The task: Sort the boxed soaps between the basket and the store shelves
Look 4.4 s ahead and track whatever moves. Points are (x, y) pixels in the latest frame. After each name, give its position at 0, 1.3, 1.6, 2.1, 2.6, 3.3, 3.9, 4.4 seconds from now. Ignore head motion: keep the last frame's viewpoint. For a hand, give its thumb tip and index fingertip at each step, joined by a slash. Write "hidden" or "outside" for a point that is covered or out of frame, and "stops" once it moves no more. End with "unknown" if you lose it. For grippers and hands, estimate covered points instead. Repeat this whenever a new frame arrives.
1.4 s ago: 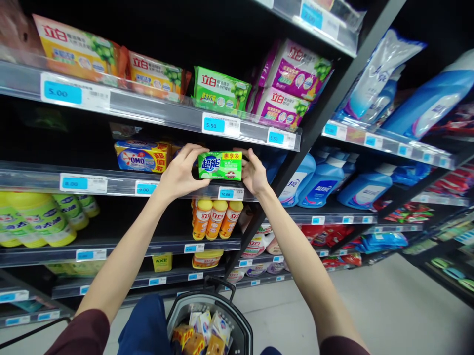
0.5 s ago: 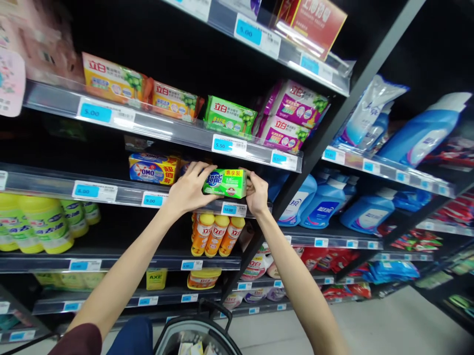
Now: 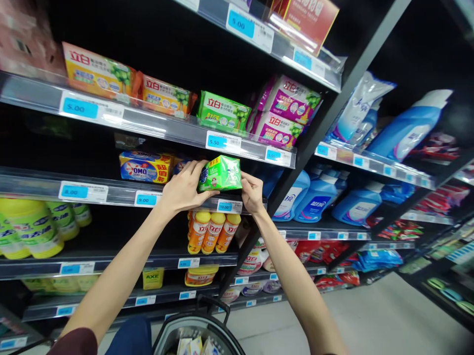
green Chaoneng soap pack: (221, 175) (212, 180) (213, 181) (212, 182) (213, 182) (214, 183) (214, 185) (212, 181)
left hand: (218, 190)/(209, 161) (207, 189)/(210, 158) (208, 189)/(210, 165) (206, 188)/(210, 167) (205, 188)/(209, 167) (204, 189)/(211, 168) (206, 198)/(196, 175) (206, 196)/(192, 174)
right hand: (242, 180)/(234, 171) (214, 191)/(223, 166) (214, 190)/(227, 165) (212, 192)/(225, 169) (212, 192)/(225, 169) (213, 192)/(230, 165) (216, 203)/(222, 166) (200, 193)/(206, 179)

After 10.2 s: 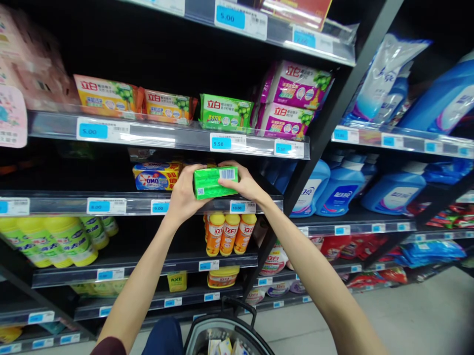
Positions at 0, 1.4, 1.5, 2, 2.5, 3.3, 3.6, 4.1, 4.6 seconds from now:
green Chaoneng soap pack: (216, 182) (205, 181) (204, 181) (209, 190) (221, 201) (224, 221) (221, 208) (211, 218) (217, 216)
left hand: (217, 193)/(205, 168) (201, 188)/(196, 173) (199, 187)/(195, 173) (215, 199)/(196, 168) (218, 208)/(211, 179) (212, 206)/(221, 192) (199, 198)/(204, 170) (214, 229)/(216, 198) (216, 214)/(218, 204)
right hand: (218, 182)/(218, 167) (188, 198)/(223, 153) (189, 198)/(221, 153) (210, 204)/(229, 164) (242, 199)/(219, 176) (233, 250)/(224, 186) (225, 231)/(235, 213) (218, 239)/(209, 248) (230, 239)/(225, 245)

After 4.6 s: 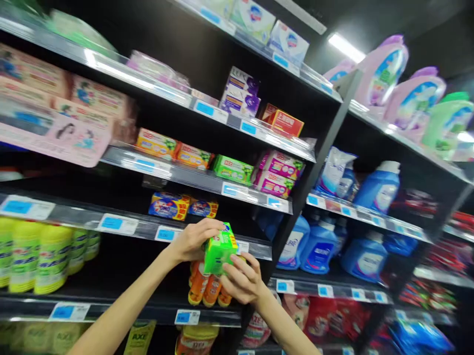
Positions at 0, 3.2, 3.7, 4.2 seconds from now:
right hand: (228, 276)/(221, 282) (237, 231)/(237, 227) (237, 231)/(240, 222) (239, 238)/(242, 229)

